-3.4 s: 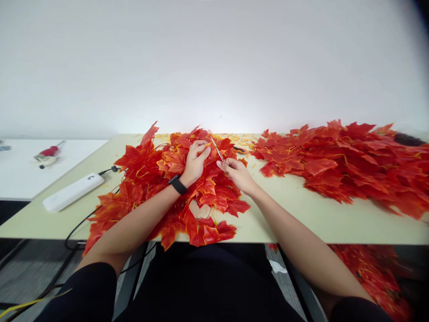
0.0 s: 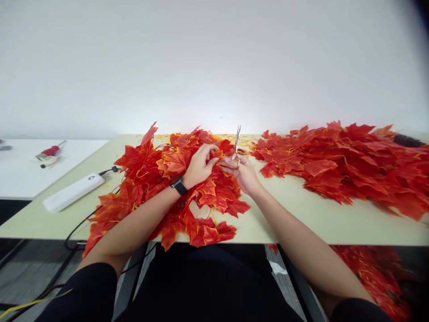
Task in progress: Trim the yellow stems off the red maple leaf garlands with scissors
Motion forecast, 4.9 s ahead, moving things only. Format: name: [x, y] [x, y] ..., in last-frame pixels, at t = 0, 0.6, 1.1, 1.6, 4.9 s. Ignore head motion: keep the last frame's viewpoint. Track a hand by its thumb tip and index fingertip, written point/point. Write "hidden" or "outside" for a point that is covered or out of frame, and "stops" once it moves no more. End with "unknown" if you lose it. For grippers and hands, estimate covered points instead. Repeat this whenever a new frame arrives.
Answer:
small metal scissors: [237, 147] [231, 149] [228, 151] [237, 146] [236, 147]
left hand: [216, 159]/[219, 151] [220, 157]/[217, 157] [220, 155]/[221, 157] [197, 143]/[206, 148] [207, 179]/[218, 177]
right hand: [225, 159]/[228, 162] [221, 162]/[231, 165] [226, 165]/[234, 165] [230, 159]/[238, 162] [230, 158]/[239, 163]

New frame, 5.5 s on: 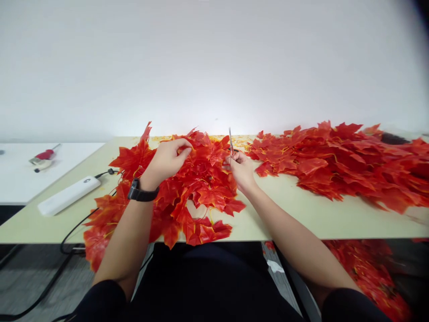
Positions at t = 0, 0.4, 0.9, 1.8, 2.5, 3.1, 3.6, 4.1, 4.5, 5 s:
small metal scissors: [231, 147] [236, 145] [219, 155] [225, 150] [208, 163] [208, 162] [207, 162] [213, 160] [210, 160] [209, 161]
left hand: [190, 149]/[192, 151] [185, 142]/[181, 142] [202, 162]/[201, 162] [202, 154]/[198, 157] [198, 152]/[193, 154] [200, 153]/[197, 155] [200, 153]/[196, 155] [199, 151]/[196, 156] [201, 152]/[198, 159] [205, 155]/[203, 160]
right hand: [226, 157]/[235, 161] [229, 154]/[239, 160] [213, 164]/[227, 169] [216, 158]/[229, 166] [204, 171]/[218, 176] stops

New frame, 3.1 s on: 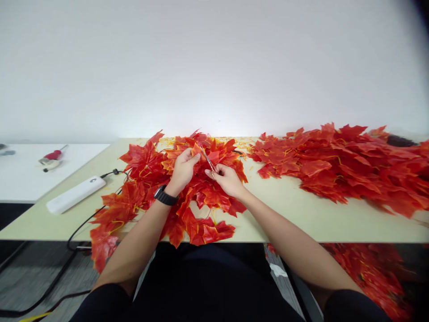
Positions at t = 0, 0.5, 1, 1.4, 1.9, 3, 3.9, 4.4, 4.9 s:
left hand: [203, 155]/[200, 156] [203, 154]/[199, 156] [202, 152]/[199, 158] [204, 153]/[201, 160] [207, 156]/[206, 161] [197, 147]/[195, 157] [197, 148]/[193, 157] stops

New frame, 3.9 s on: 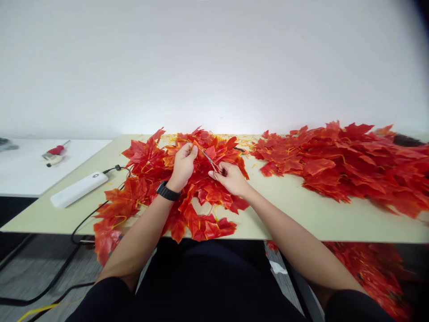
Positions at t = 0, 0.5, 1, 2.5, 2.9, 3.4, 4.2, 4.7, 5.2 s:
small metal scissors: [212, 163] [210, 163] [209, 163] [206, 163] [209, 161] [227, 150] [229, 150] [217, 160] [216, 156]
left hand: [200, 144]/[196, 154] [199, 144]/[197, 152] [197, 146]/[197, 152] [194, 144]/[195, 155] [195, 144]/[194, 155] [206, 150]/[201, 153] [219, 167]/[219, 168] [213, 171]/[219, 160] [206, 151]/[201, 152]
right hand: [208, 172]/[223, 175] [208, 173]/[223, 175] [206, 173]/[220, 175] [204, 172]/[216, 177] [205, 170]/[218, 177] [220, 159]/[231, 167] [221, 163]/[231, 166] [218, 173]/[228, 172] [213, 166]/[226, 172]

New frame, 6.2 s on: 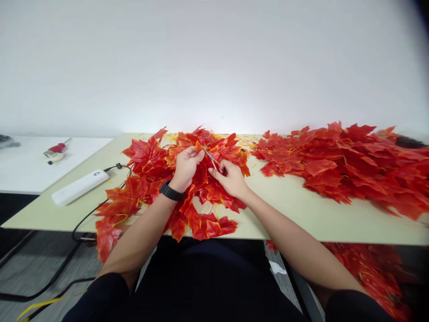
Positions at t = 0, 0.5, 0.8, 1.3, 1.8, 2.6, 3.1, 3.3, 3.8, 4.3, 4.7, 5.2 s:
small metal scissors: [212, 159] [212, 160] [211, 159] [214, 155] [226, 151] [239, 144] [230, 151] [219, 156] stops
left hand: [207, 152]/[204, 151] [209, 151]/[203, 153] [209, 151]/[203, 153] [209, 150]/[201, 153] [211, 150]/[203, 153] [221, 168]/[222, 155] [208, 149]/[208, 150] [206, 147]/[204, 148] [206, 146]/[205, 150] [209, 150]/[210, 154] stops
right hand: [210, 170]/[223, 173] [209, 169]/[223, 174] [209, 169]/[221, 174] [212, 166]/[222, 174] [222, 158]/[234, 165] [224, 157]/[236, 162] [220, 159]/[234, 166] [214, 165]/[229, 170] [212, 168]/[228, 172] stops

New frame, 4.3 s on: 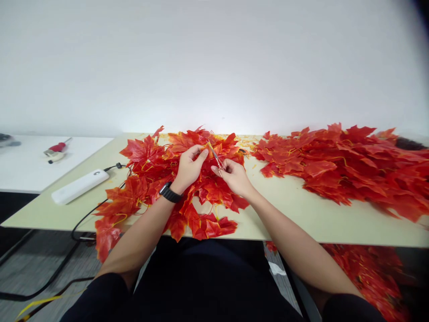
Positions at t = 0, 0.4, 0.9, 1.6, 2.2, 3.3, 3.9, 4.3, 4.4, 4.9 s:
small metal scissors: [217, 158] [216, 159] [216, 159] [217, 159] [213, 161] [216, 160] [218, 156] [230, 152] [234, 149] [235, 148]
left hand: [209, 150]/[210, 154] [209, 150]/[209, 154] [209, 150]/[209, 155] [208, 149]/[207, 153] [203, 145]/[203, 146] [207, 151]/[208, 153] [206, 151]/[208, 153] [205, 147]/[205, 151] [204, 146]/[203, 150] [217, 161]/[218, 162]
right hand: [211, 168]/[226, 173] [212, 167]/[226, 173] [212, 168]/[227, 174] [213, 167]/[227, 173] [210, 172]/[228, 175] [212, 169]/[227, 174] [214, 165]/[228, 173] [222, 157]/[233, 167] [226, 155]/[235, 165] [223, 159]/[232, 165]

